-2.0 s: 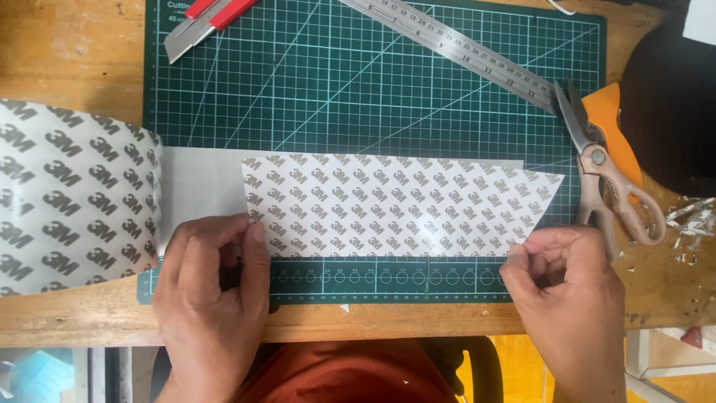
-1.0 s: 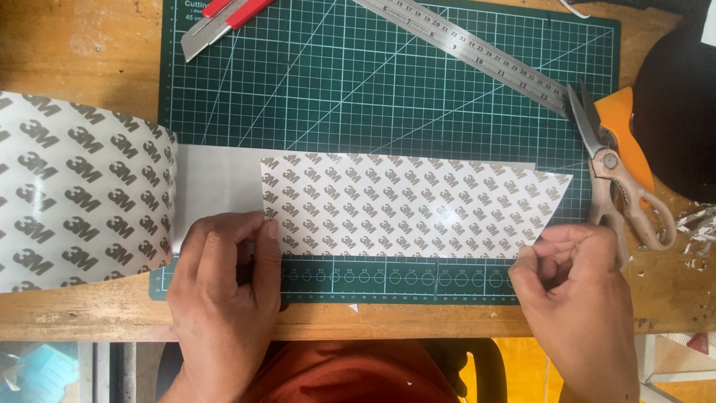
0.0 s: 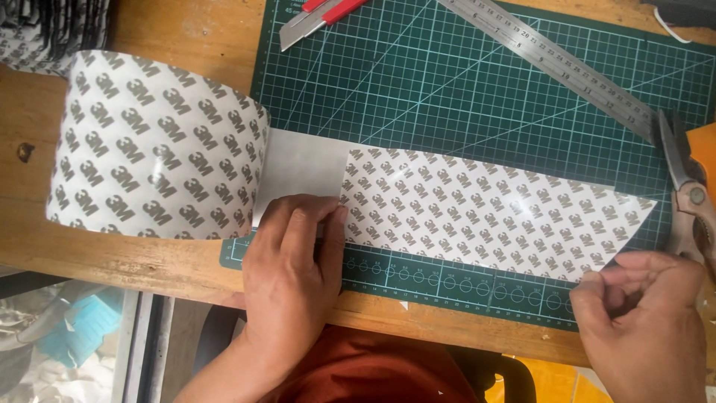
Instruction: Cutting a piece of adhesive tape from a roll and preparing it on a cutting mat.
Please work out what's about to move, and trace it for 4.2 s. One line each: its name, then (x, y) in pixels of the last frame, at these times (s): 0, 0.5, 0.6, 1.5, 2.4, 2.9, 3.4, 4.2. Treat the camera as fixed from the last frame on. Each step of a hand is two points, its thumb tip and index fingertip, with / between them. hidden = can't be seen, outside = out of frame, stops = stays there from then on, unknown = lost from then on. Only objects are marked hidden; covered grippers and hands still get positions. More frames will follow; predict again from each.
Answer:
cut strip of 3M-printed adhesive tape: (482, 214) (485, 213) (485, 212) (485, 214) (478, 214) (475, 213) (470, 212) (466, 211)
right hand: (589, 284)/(631, 265) (591, 280)/(632, 260) (593, 279)/(633, 262) (589, 284)/(632, 266) (588, 288)/(620, 269) (593, 287)/(612, 259) (593, 291)/(597, 251) (597, 288)/(597, 252)

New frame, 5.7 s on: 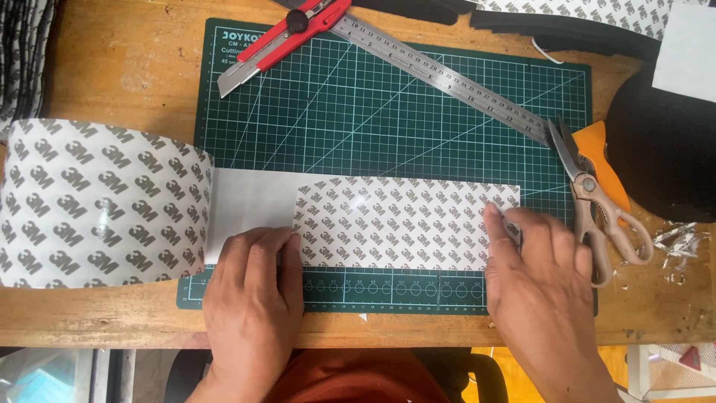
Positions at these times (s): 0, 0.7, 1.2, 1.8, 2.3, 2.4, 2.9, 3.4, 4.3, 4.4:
right hand: (494, 259)/(488, 211) (492, 259)/(469, 207) (481, 274)/(450, 214) (455, 269)/(427, 215) (451, 271)/(433, 212) (454, 275)/(423, 215) (445, 276)/(419, 219) (439, 276)/(410, 219) (436, 272)/(401, 213) (434, 273)/(398, 215)

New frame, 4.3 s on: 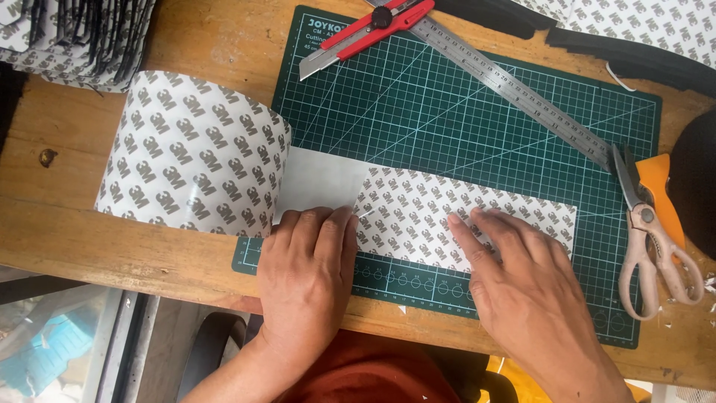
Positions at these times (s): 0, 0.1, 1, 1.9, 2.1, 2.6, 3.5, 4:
left hand: (352, 220)/(347, 210) (352, 220)/(347, 210) (353, 220)/(346, 211) (352, 220)/(345, 209) (353, 218)/(344, 213) (366, 235)/(362, 210) (420, 258)/(425, 202) (385, 248)/(415, 203)
right hand: (477, 280)/(454, 216) (475, 280)/(450, 218) (461, 269)/(422, 215) (438, 264)/(401, 208) (431, 264)/(397, 213) (428, 263)/(394, 217) (567, 286)/(564, 237) (557, 281)/(554, 246)

